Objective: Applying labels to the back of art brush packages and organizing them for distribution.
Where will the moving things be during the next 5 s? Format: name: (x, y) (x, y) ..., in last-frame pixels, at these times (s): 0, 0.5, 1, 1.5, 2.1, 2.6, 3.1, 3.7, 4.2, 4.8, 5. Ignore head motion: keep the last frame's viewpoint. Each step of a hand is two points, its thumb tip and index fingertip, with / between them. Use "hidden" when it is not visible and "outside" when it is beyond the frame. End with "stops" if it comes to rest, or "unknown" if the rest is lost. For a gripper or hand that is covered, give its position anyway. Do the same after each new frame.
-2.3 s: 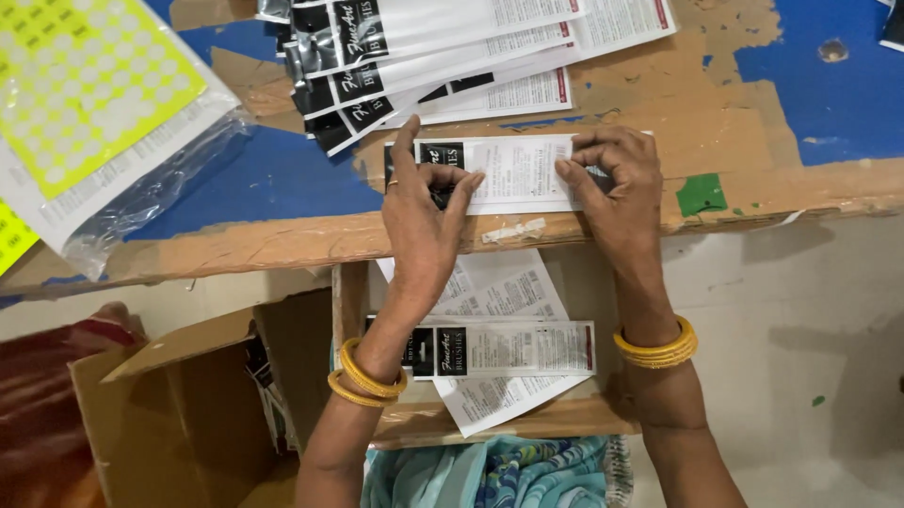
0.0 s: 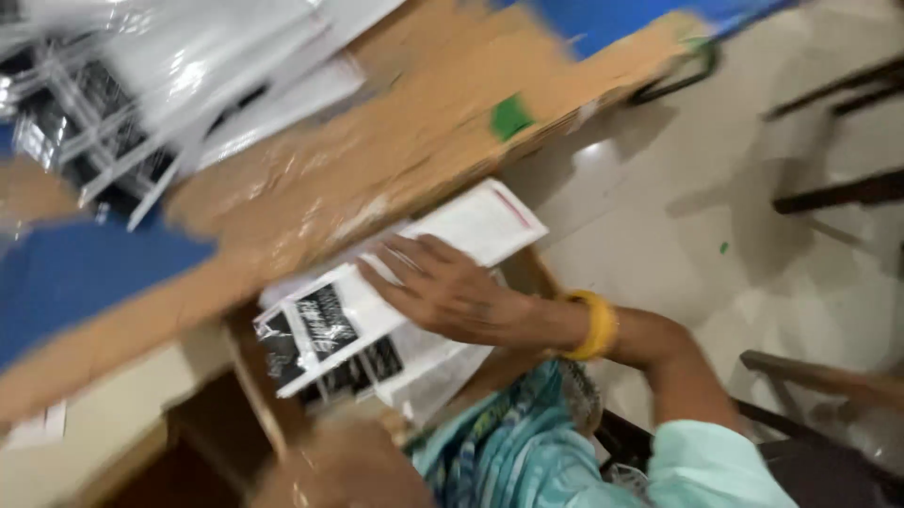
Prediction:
black and white brush package: (403, 286) (423, 350) stops
printed label sheet: hidden (384, 288) (366, 293) (364, 304) (380, 296) (347, 282) stops
white printed label: (407, 282) (441, 348) stops
white printed label: hidden hidden hidden hidden hidden (432, 322) (462, 278) (361, 270) (333, 224) (316, 175) (317, 174)
right hand: (406, 297)/(367, 263) (410, 248)/(411, 216) (419, 247)/(423, 241) (364, 297)/(359, 281) (373, 321)/(373, 318) (507, 305)/(511, 306) (528, 257)/(535, 255) (424, 237)/(432, 228) (399, 196)/(404, 178) (365, 160)/(372, 150) (364, 160)/(372, 152)

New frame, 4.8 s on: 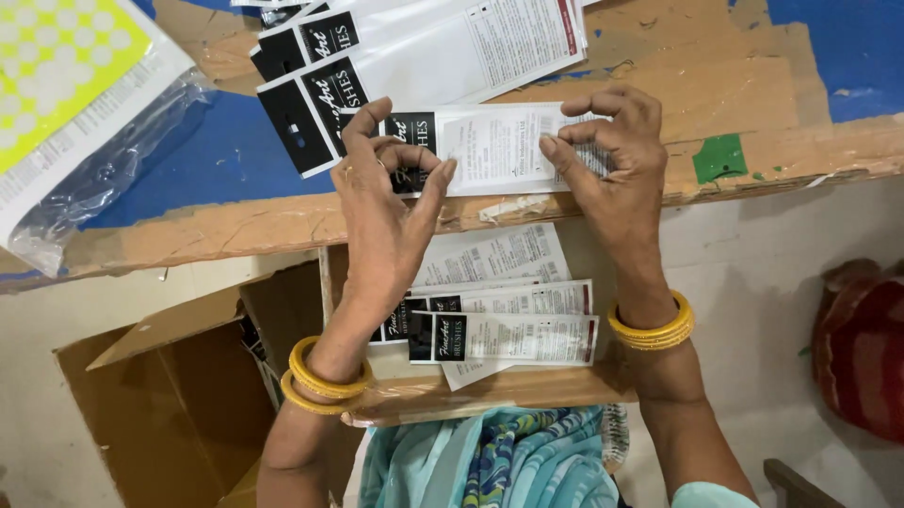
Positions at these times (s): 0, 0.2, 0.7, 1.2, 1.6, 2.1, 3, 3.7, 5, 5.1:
black and white brush package: (508, 148) (508, 148) (508, 148) (508, 148) (508, 148) (491, 255) (460, 355) stops
printed label sheet: (492, 258) (492, 258) (492, 258) (492, 258) (492, 258) (476, 264) (459, 272) (451, 269) (476, 265) (476, 265)
white printed label: (501, 148) (501, 147) (496, 147) (493, 149) (491, 200) (488, 251) (459, 354) stops
white printed label: hidden hidden hidden hidden hidden hidden hidden hidden (470, 408) (546, 398)
left hand: (448, 166)/(384, 103) (448, 163)/(385, 103) (445, 160)/(380, 101) (444, 159)/(384, 101) (469, 166)/(474, 119) (331, 211)/(323, 159) (526, 270)/(523, 229) (518, 240)/(511, 207) (565, 259)/(582, 236) (564, 282)/(602, 274)
right hand: (544, 146)/(556, 139) (542, 145)/(554, 140) (539, 147)/(552, 140) (536, 150)/(551, 145) (444, 233)/(493, 101) (566, 243)/(541, 203) (542, 266)/(548, 257) (522, 275)/(531, 267) (508, 427)/(505, 421) (578, 414)/(583, 414)

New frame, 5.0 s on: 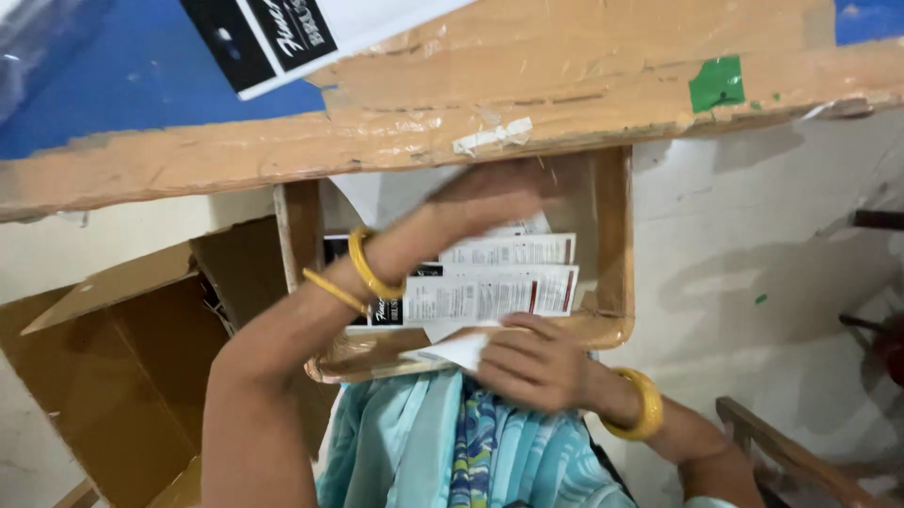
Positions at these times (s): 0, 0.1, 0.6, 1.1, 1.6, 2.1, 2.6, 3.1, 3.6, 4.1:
black and white brush package: (318, 28) (318, 28) (446, 67) stops
white printed label: (455, 350) (535, 337) (585, 239) (511, 161) (492, 119) (447, 57) (440, 63) (437, 63) stops
left hand: (556, 197)/(574, 173) (555, 220)/(596, 209) (517, 145)/(491, 33) (451, 180)/(418, 107) (425, 132)/(379, 33) (386, 77)/(363, 49) (378, 67)/(317, 7) (383, 73)/(307, 8) stops
right hand: (494, 369)/(492, 362) (567, 352)/(572, 351) (647, 237)/(667, 238) (571, 154)/(628, 99) (549, 119)/(572, 99) (508, 62)/(519, 53) (494, 66)/(506, 61) (488, 68)/(502, 64) (487, 70)/(502, 65) (483, 75)/(503, 65)

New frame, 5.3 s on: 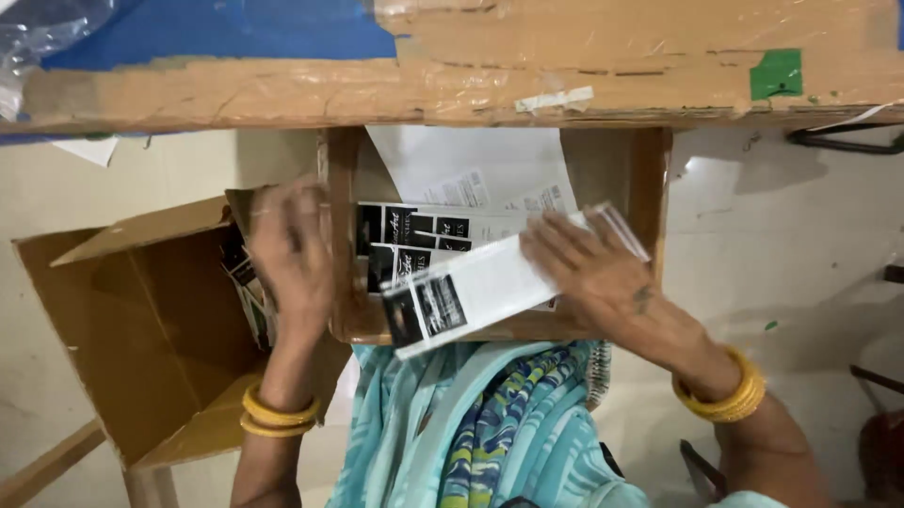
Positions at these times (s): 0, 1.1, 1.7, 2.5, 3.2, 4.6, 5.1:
black and white brush package: (511, 279) (480, 281) stops
printed label sheet: (473, 172) (507, 213) (498, 208) (506, 190) stops
white printed label: (506, 279) (481, 277) stops
white printed label: hidden hidden (472, 150) (523, 264) (472, 164) (525, 32) (517, 30)
left hand: (312, 197)/(312, 172) (454, 165)/(459, 160) (449, 169)/(460, 173) (464, 215)/(446, 197) (421, 179)/(414, 171) (469, 49)/outside (462, 44)/outside
right hand: (561, 268)/(530, 225) (471, 175)/(464, 148) (474, 176)/(472, 168) (572, 252)/(583, 244) (501, 119)/outside (581, 23)/(595, 21) (567, 23)/(580, 22)

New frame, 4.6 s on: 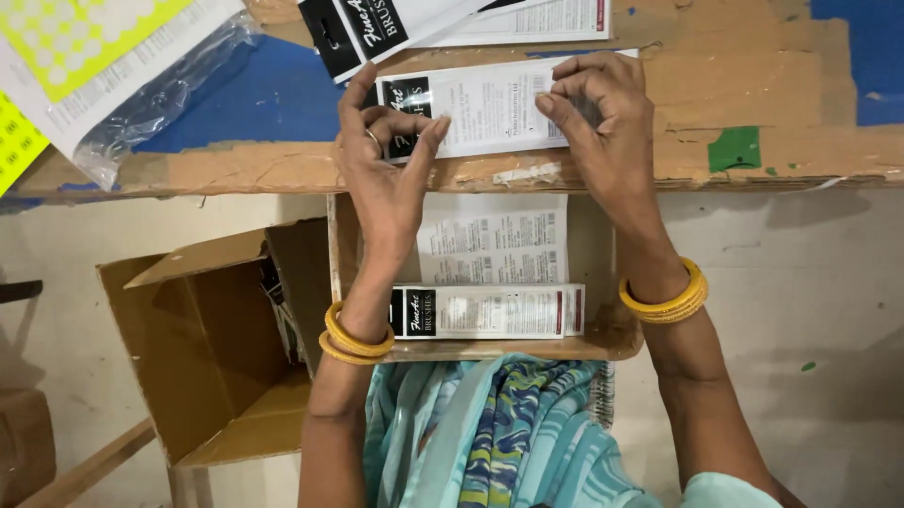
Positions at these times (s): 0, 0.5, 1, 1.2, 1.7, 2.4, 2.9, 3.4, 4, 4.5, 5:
black and white brush package: (477, 312) (477, 312) (477, 312) (477, 312) (477, 312) (477, 312) (474, 325) (485, 224) (460, 213) stops
black and white brush package: (506, 106) (506, 106) (506, 106) (506, 106) (506, 106) (517, 268) (480, 210) hidden hidden hidden hidden
printed label sheet: (494, 240) (494, 240) (494, 240) (494, 240) (494, 240) (494, 240) (494, 240) (494, 240) (483, 281) (466, 313) (468, 315)
white printed label: (492, 109) (485, 106) (484, 106) (484, 104) (488, 110) (501, 271) hidden hidden hidden hidden hidden
left hand: (442, 124)/(371, 66) (437, 120)/(362, 65) (439, 118)/(358, 63) (438, 117)/(359, 63) (439, 132)/(411, 78) (357, 253)/(350, 234) (432, 335)/(413, 304) (404, 289)/(371, 263) (424, 318)/(402, 290) (405, 323)/(415, 304) (428, 349)/(426, 312)
right hand: (540, 101)/(555, 96) (531, 98)/(544, 95) (530, 102)/(544, 99) (528, 102)/(542, 98) (503, 129)/(540, 59) (555, 286)/(524, 245) (494, 316)/(487, 269) (524, 253)/(515, 230) (506, 329)/(483, 286) (484, 343)/(465, 313) (496, 254)/(469, 232)

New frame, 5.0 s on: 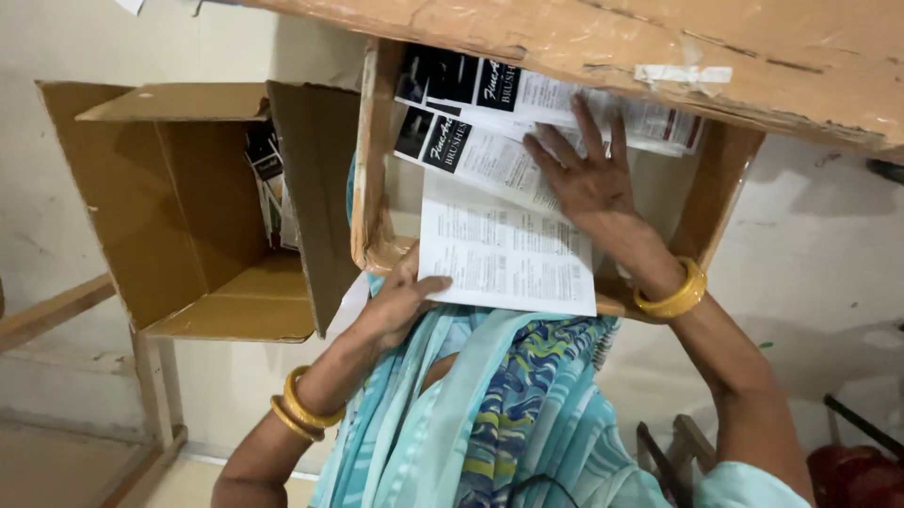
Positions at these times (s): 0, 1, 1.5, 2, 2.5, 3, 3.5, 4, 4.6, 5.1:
white printed label: hidden (483, 242) (561, 172) (538, 205) (499, 168) (632, 107) outside outside outside outside
left hand: (449, 282)/(449, 239) (476, 266)/(481, 258) (442, 265)/(425, 228) (501, 231)/(510, 202) (460, 194)/(468, 166) (588, 137)/(587, 97) outside outside outside outside
right hand: (545, 186)/(520, 153) (502, 242)/(500, 231) (588, 193)/(584, 192) outside outside (711, 144)/(746, 111) outside outside outside outside

